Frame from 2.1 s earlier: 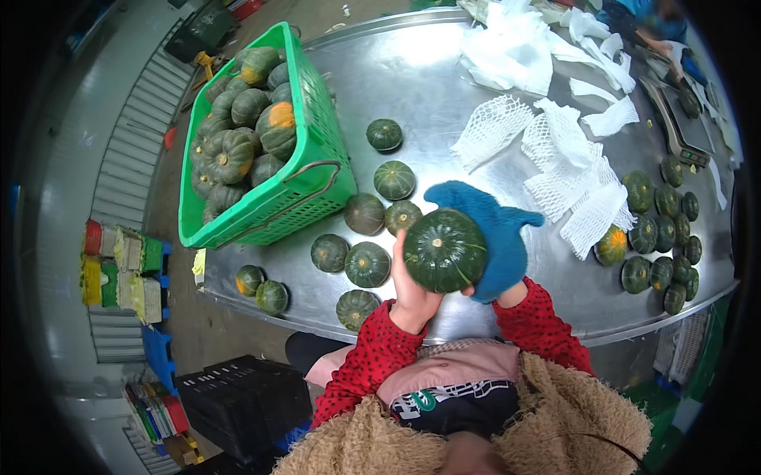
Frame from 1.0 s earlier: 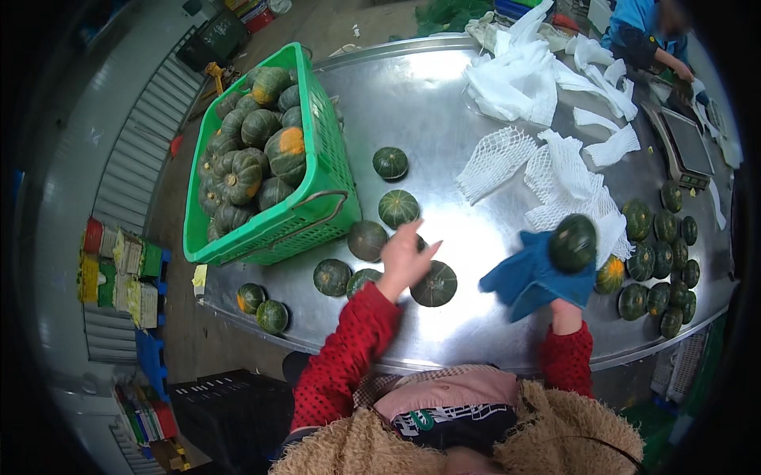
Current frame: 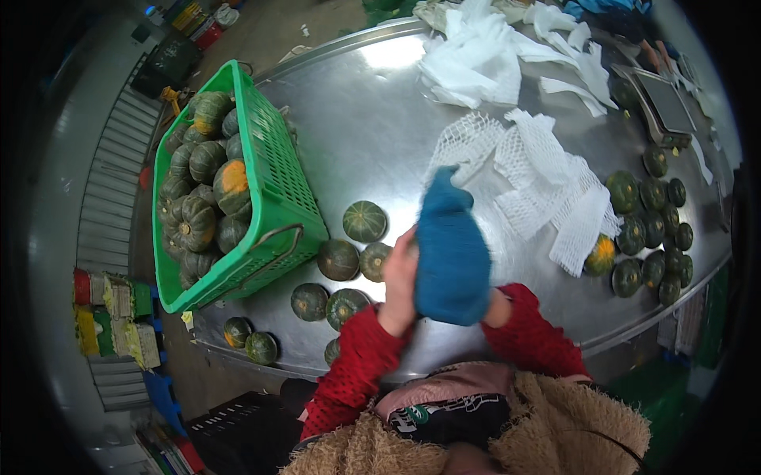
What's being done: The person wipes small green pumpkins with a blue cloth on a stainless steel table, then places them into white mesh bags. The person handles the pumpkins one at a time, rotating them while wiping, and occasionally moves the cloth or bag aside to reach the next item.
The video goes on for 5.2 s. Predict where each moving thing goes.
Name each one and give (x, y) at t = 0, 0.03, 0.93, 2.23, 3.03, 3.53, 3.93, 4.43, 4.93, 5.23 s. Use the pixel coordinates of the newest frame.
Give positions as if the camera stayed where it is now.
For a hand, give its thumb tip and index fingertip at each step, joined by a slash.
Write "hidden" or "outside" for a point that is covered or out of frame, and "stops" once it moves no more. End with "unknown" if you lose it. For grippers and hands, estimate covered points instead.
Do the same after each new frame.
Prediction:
blue cloth: (452, 255) (443, 258) (545, 280) (462, 295) (472, 297) stops
small dark green pumpkin: hidden hidden (571, 235) (603, 223) stops
green pumpkin with pale stripes: (365, 221) (365, 221) (363, 222) (428, 315) (418, 316) (413, 318) (411, 319) (409, 322) (412, 316) (413, 324)
left hand: (394, 241)/(417, 226) (407, 253)/(421, 233) (377, 239)/(350, 215) (445, 330)/(412, 279) (441, 324)/(403, 279) (431, 326)/(395, 278) (432, 327)/(392, 280) (431, 325)/(392, 280) (430, 328)/(394, 274) (421, 332)/(396, 275)
right hand: (443, 266)/(437, 235) (447, 264)/(435, 234) (556, 257)/(538, 240) (438, 301)/(427, 274) (441, 306)/(432, 293) (443, 315)/(433, 301) (440, 310)/(433, 298) (436, 309)/(433, 301) (442, 307)/(437, 283) (442, 309)/(443, 284)

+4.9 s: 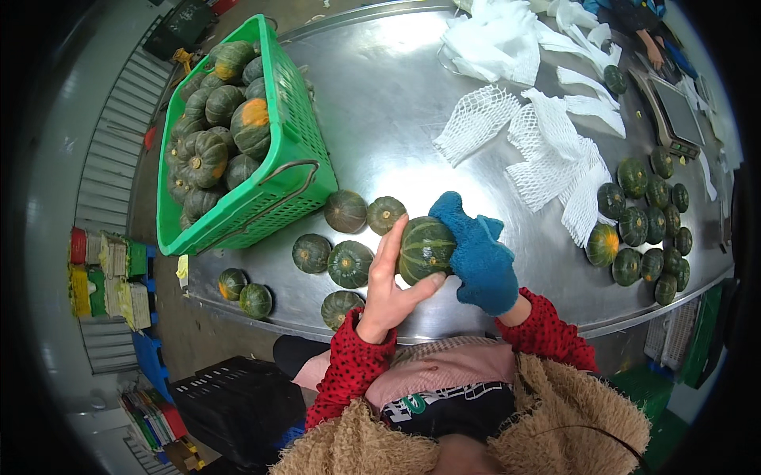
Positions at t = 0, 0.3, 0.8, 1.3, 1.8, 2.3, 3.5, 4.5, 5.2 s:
blue cloth: (480, 255) (480, 258) (478, 260) (478, 262) (483, 232) (527, 212) (478, 245) (515, 239) (479, 244)
green pumpkin with pale stripes: (426, 251) (429, 255) (430, 257) (431, 260) (314, 261) (282, 288) (276, 297) stops
brownish green pumpkin: (346, 211) (346, 211) (346, 211) (346, 211) (346, 211) (346, 211) (346, 211) (346, 211) (381, 248)
small olive green pumpkin: (385, 215) (385, 215) (385, 215) (385, 215) (385, 215) (385, 215) (400, 246) (251, 272) (251, 272)
left hand: (438, 278)/(407, 219) (429, 279)/(408, 220) (419, 282)/(403, 223) (425, 274)/(406, 227) (332, 267)/(301, 250) (297, 291)/(269, 279) (352, 234)/(415, 224) (349, 235)/(320, 212) (324, 243)/(397, 222)
right hand: (450, 261)/(447, 236) (450, 262)/(453, 237) (449, 266)/(455, 230) (451, 262)/(451, 236) (467, 227)/(466, 198) (496, 227)/(496, 193) (448, 251)/(449, 205) (504, 233)/(502, 198) (459, 247)/(447, 221)

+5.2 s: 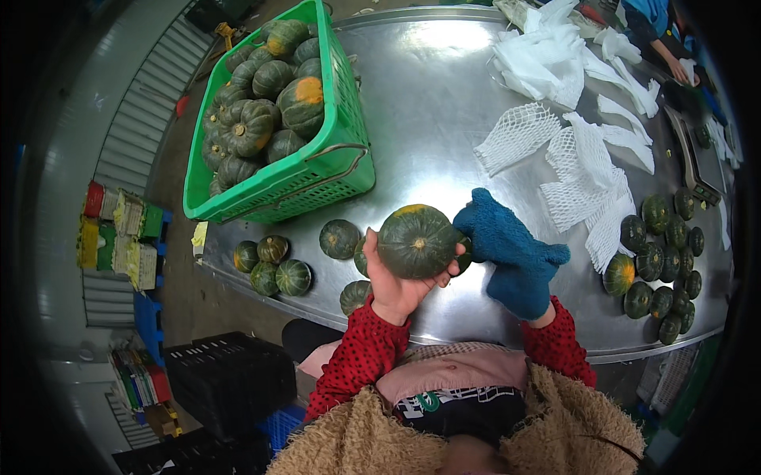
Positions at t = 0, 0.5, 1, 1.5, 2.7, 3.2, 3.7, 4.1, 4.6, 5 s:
blue cloth: (511, 252) (491, 252) (474, 252) (486, 251) (475, 223) (475, 273) (476, 267) (517, 260) (518, 262) (560, 257)
brownish green pumpkin: (417, 241) (439, 262) (429, 260) (422, 247) (473, 275) (437, 266) (299, 264) (235, 279) (236, 268) (245, 270)
left hand: (362, 228)/(436, 219) (388, 236)/(452, 240) (437, 262)/(424, 229) (385, 236)/(427, 229) (437, 257)/(445, 224) (406, 239)/(427, 235) (273, 260)/(295, 244) (218, 282)/(225, 285) (234, 261)/(222, 274) (364, 266)/(349, 236)
right hand: (492, 252)/(485, 225) (464, 245)/(454, 221) (441, 271)/(439, 231) (445, 274)/(446, 218) (454, 250)/(457, 245) (440, 266)/(439, 250) (458, 279)/(450, 251) (492, 271)/(498, 230) (497, 260)/(502, 226) (538, 245)/(544, 218)

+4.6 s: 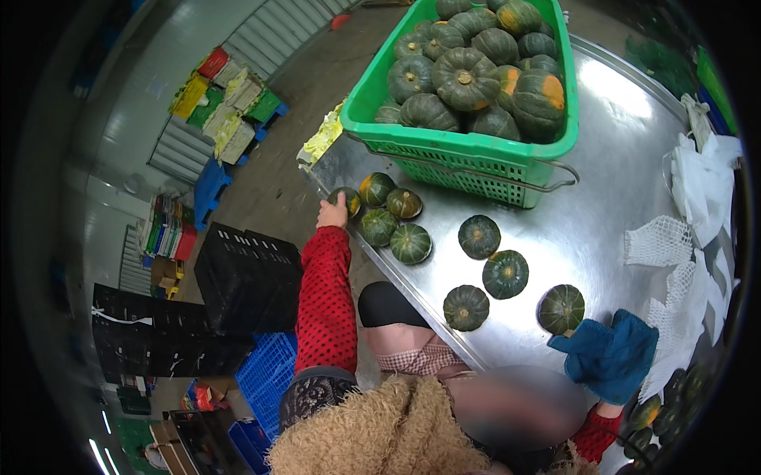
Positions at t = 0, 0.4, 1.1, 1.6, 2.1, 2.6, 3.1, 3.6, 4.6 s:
blue cloth: (611, 355) (642, 372) (581, 308) (580, 313) (551, 369) (569, 356) (675, 367) (655, 349) (608, 327)
brownish green pumpkin: (345, 202) (358, 211) stops
green pumpkin with thin stripes: (561, 310) (561, 310) (553, 305) (547, 302) (569, 320) (553, 326) (706, 332) (731, 231) (731, 231)
speckled dark green pumpkin: (505, 274) (505, 274) (505, 274) (505, 274) (505, 274) (505, 274) (494, 267) (533, 274) (595, 329)
left hand: (345, 194)/(324, 199) (490, 279)/(496, 245) (560, 296)/(576, 295) (565, 311)/(567, 276) (578, 354)/(590, 293) (559, 320)/(566, 306) (496, 288)/(504, 249) (525, 258)/(539, 249) (582, 371)/(595, 322)
right hand: (597, 343)/(621, 318) (634, 351)/(651, 331) (584, 319)/(596, 290) (580, 308)/(567, 294) (582, 324)/(562, 314) (601, 327)/(587, 309) (691, 393)/(694, 348) (653, 350)/(664, 315) (600, 314)/(591, 295)

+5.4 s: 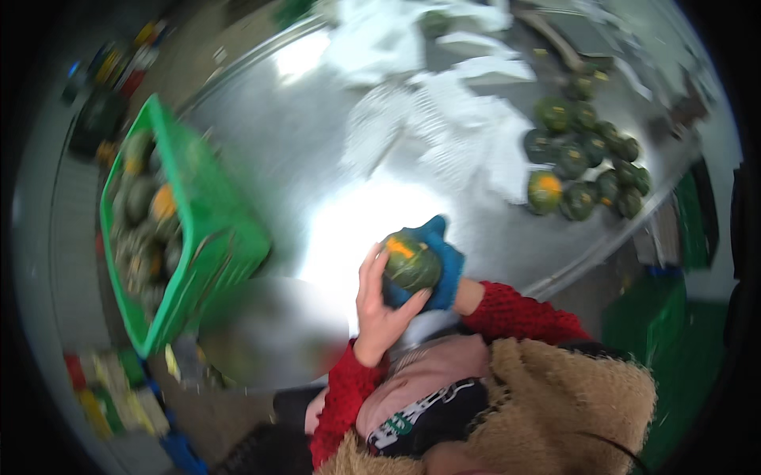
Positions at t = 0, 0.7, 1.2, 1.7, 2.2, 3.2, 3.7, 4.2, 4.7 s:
blue cloth: (438, 261) (546, 208) (551, 129) (399, 244) (319, 284) (346, 305) (349, 305) (336, 293) (348, 296)
ribbed green pumpkin with orange patch: (315, 353) (315, 353) (315, 353) (304, 339) (316, 331) (316, 334) (329, 339) (311, 330) (315, 331)
left hand: (424, 293)/(386, 249) (402, 305)/(391, 291) (313, 350)/(288, 347) (313, 355)/(320, 320) (345, 347)/(302, 319) (350, 339)/(288, 308) (368, 356)/(308, 313) (352, 333)/(284, 320) (353, 335)/(280, 325)
right hand: (425, 228)/(396, 242) (550, 203)/(548, 193) (540, 140)/(542, 131) (405, 247)/(397, 223) (315, 290)/(300, 298) (344, 326)/(318, 306) (347, 322)/(334, 310) (338, 323)/(316, 304) (351, 322)/(326, 307)

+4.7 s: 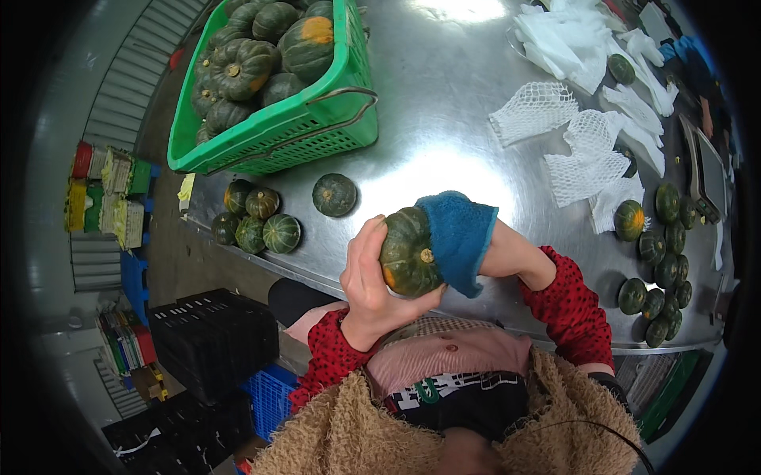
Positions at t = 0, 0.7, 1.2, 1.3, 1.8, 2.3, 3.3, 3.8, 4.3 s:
blue cloth: (459, 237) (463, 217) (465, 200) (478, 202) (488, 249) (587, 243) (477, 225) (452, 230) (436, 224)
ribbed green pumpkin with orange patch: (411, 251) (429, 252) (449, 253) (462, 254) (466, 249) (663, 237) hidden hidden hidden
dusty dark green pumpkin: (334, 195) (334, 195) (334, 195) (334, 195) (334, 195) (341, 191) (359, 226) (405, 253) (409, 238)
left hand: (433, 276)/(385, 223) (452, 284)/(405, 215) (447, 279)/(440, 228) (440, 281)/(455, 257) (451, 273)/(444, 220) (360, 205)/(323, 179) (311, 220)/(373, 195) (427, 300)/(376, 214) (442, 260)/(402, 205)
right hand: (444, 264)/(430, 234) (456, 211)/(444, 198) (458, 184)/(438, 189) (462, 179)/(441, 180) (450, 262)/(446, 241) (615, 234)/(595, 203) (510, 218)/(458, 187) (449, 192)/(418, 186) (436, 212)/(434, 187)

